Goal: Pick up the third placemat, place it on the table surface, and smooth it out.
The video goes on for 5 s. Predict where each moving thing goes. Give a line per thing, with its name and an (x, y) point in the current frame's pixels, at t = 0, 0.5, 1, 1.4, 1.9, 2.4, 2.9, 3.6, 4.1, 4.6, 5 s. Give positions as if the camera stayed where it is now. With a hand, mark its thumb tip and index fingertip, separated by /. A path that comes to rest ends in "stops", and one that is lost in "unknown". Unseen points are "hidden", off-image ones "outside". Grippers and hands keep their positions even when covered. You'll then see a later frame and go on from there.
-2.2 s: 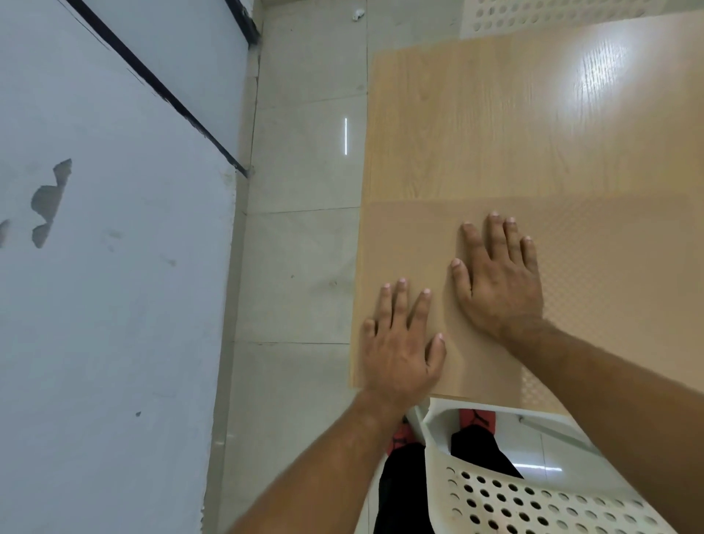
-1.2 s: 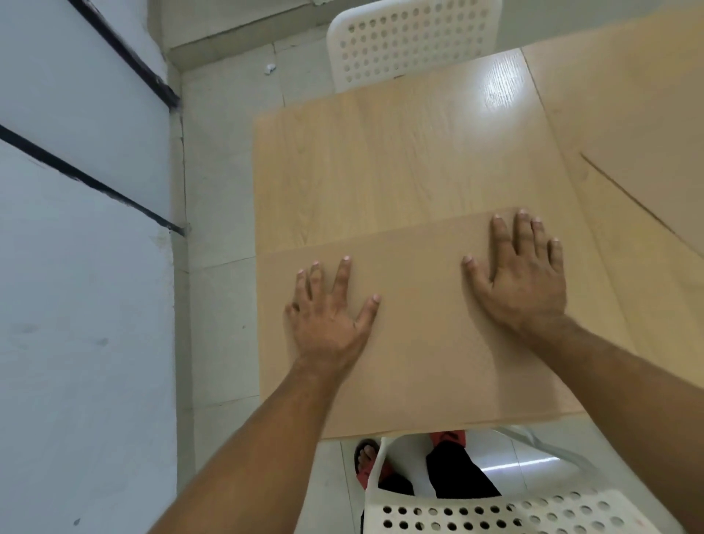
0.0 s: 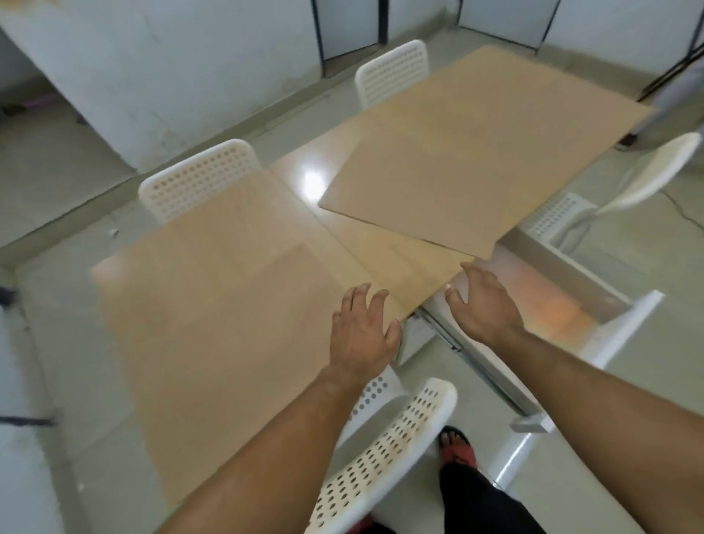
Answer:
tan textured placemat: (424, 193) (424, 193) (418, 197) (417, 195) (418, 195) (425, 199) (411, 210) (361, 227) (232, 335) (45, 494) outside
left hand: (394, 321)/(382, 294) (478, 264)/(467, 244) (483, 250)/(478, 253) (475, 239)/(474, 244) (479, 239)/(477, 233) (487, 244)/(480, 242) (398, 214)/(384, 236) (270, 233)/(245, 238) (50, 499)/(61, 478) outside outside
right hand: (449, 287)/(465, 267) (500, 252)/(505, 254) (494, 255)/(491, 253) (503, 242)/(496, 247) (506, 228)/(496, 238) (496, 209)/(484, 217) (490, 217)/(490, 211) (462, 200)/(449, 195) (315, 271)/(299, 272) (49, 448)/(31, 453) outside

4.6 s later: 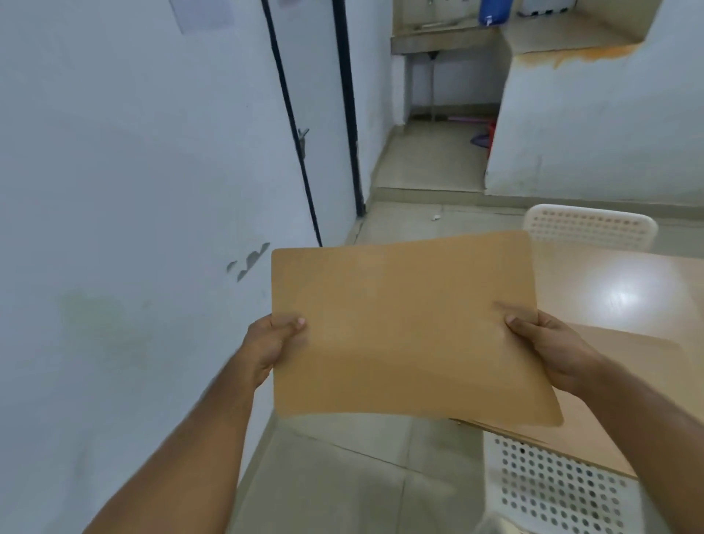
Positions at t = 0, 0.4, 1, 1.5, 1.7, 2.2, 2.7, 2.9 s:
tan textured placemat: (407, 330) (366, 279) (383, 202) (437, 164) (466, 160) (556, 147) (594, 182) (587, 205)
left hand: (307, 320)/(304, 319) (294, 266)/(289, 266) (331, 184)/(328, 185) (398, 141)/(400, 145) (431, 134)/(431, 136) (532, 116)/(532, 121) (625, 149)/(622, 153) (646, 173)/(644, 177)
right hand: (507, 318)/(496, 312) (437, 267)/(433, 268) (440, 203)/(441, 206) (482, 173)/(483, 174) (510, 174)/(511, 174) (594, 168)/(597, 172) (581, 206)/(585, 215) (552, 227)/(557, 238)

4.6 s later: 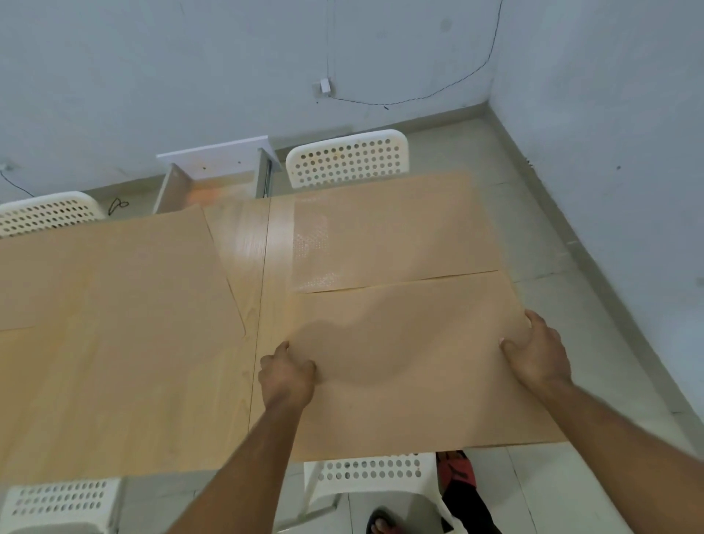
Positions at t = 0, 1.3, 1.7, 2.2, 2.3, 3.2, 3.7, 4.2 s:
left hand: (308, 358)/(283, 342) (320, 350)/(294, 327) (415, 330)/(394, 294) (466, 322)/(451, 298) (465, 322)/(450, 297) (406, 390)/(379, 351) (371, 382)/(358, 355) (334, 352)/(321, 331)
right hand: (502, 338)/(527, 311) (482, 341)/(508, 312) (472, 317)/(487, 286) (471, 301)/(480, 276) (473, 306)/(483, 279) (493, 379)/(504, 343) (379, 359)/(380, 328) (376, 355)/(380, 323)

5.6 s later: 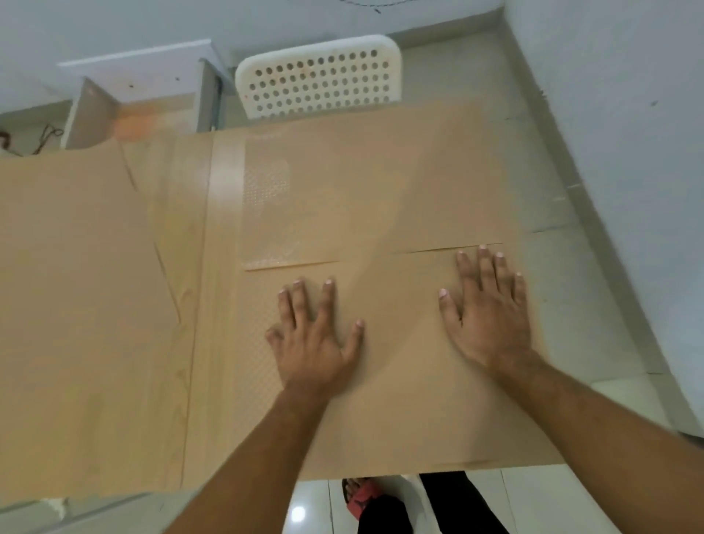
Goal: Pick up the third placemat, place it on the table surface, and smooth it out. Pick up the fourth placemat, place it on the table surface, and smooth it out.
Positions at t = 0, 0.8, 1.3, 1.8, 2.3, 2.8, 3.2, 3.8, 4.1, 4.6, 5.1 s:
tan textured placemat: (75, 264) (75, 264) (75, 264) (75, 264) (64, 261) (46, 258) (42, 267) (21, 281) outside outside outside
left hand: (359, 322)/(325, 280) (277, 372)/(245, 334) outside outside (53, 393)/(55, 307) (44, 356)/(50, 305) (17, 368)/(46, 322) outside outside outside outside
right hand: (447, 293)/(466, 255) (309, 364)/(318, 308) outside/(43, 433) (11, 408)/(51, 363) (61, 352)/(93, 315) (40, 345)/(79, 311) (28, 320)/(46, 321) (23, 340)/(40, 335) outside outside outside

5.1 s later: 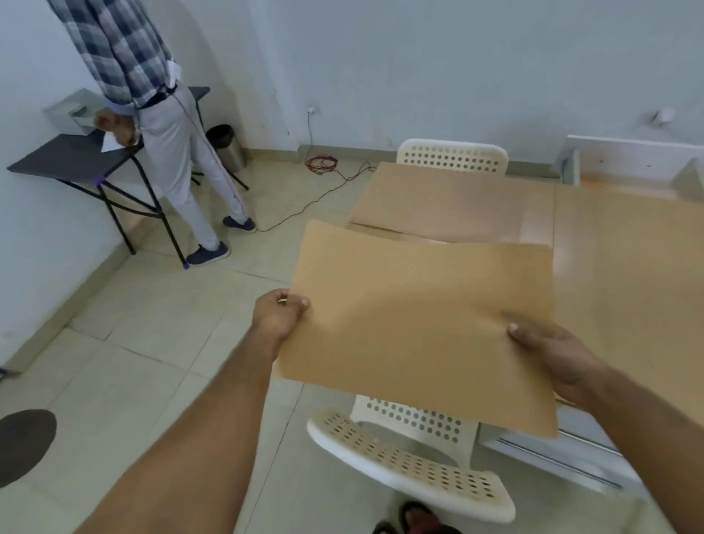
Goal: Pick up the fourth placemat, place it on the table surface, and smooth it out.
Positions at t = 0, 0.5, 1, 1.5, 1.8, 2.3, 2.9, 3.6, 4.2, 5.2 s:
tan textured placemat: (418, 325) (430, 313) (420, 299) (414, 297) stops
left hand: (305, 298)/(303, 298) (338, 273)/(335, 274) (335, 266)/(329, 260) (337, 265)/(328, 255) (336, 265)/(326, 255) (409, 266)/(403, 245) (455, 282)/(456, 258) (373, 296)/(366, 267) (359, 287)/(355, 269) (370, 263)/(373, 244)
right hand: (500, 327)/(501, 328) (507, 312)/(537, 305) (488, 303)/(515, 299) (483, 295)/(507, 292) (480, 294)/(503, 290) (474, 277)/(492, 265) (468, 285)/(488, 271) (458, 317)/(482, 300) (371, 275)/(385, 258) (382, 273)/(393, 260)

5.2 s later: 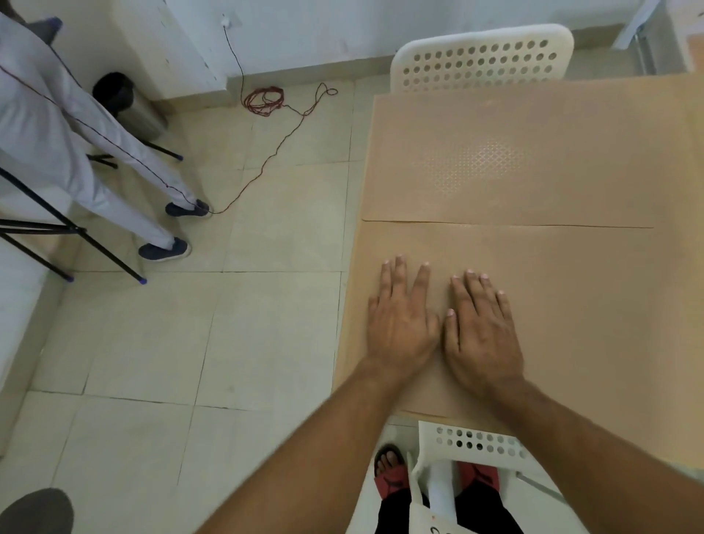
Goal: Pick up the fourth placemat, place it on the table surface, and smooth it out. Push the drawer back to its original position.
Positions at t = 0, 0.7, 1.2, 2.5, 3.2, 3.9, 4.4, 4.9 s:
left hand: (432, 302)/(421, 261) (469, 271)/(444, 233) (472, 269)/(446, 231) (182, 107)/(180, 72) outside outside outside outside
right hand: (452, 313)/(458, 278) (535, 265)/(558, 232) (592, 261)/(640, 234) (228, 108)/(266, 64) outside outside outside outside

